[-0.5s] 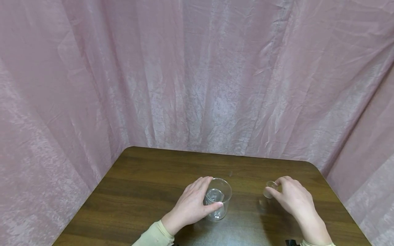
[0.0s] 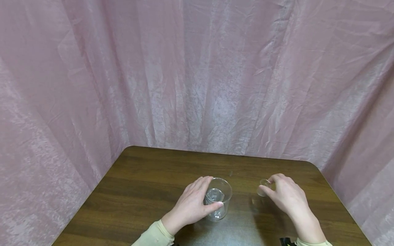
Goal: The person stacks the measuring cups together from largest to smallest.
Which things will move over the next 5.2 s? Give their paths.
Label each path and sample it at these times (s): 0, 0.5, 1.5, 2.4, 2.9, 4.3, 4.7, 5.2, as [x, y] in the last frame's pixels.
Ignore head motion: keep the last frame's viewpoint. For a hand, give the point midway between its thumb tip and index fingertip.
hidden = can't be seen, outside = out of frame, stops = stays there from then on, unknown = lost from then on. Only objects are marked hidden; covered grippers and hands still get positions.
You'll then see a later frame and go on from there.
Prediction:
small clear measuring cup: [264, 188] [260, 187] [246, 183] [236, 180] [234, 177] [220, 184] [218, 187] [217, 188]
right hand: [262, 185] [256, 184] [244, 181] [233, 177] [231, 175] [216, 181] [213, 185] [211, 188]

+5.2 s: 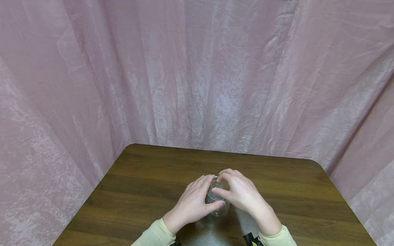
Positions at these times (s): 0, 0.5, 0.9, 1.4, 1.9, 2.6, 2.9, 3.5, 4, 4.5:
right hand: [213, 187] [214, 187] [215, 187] [216, 189] [216, 192] stops

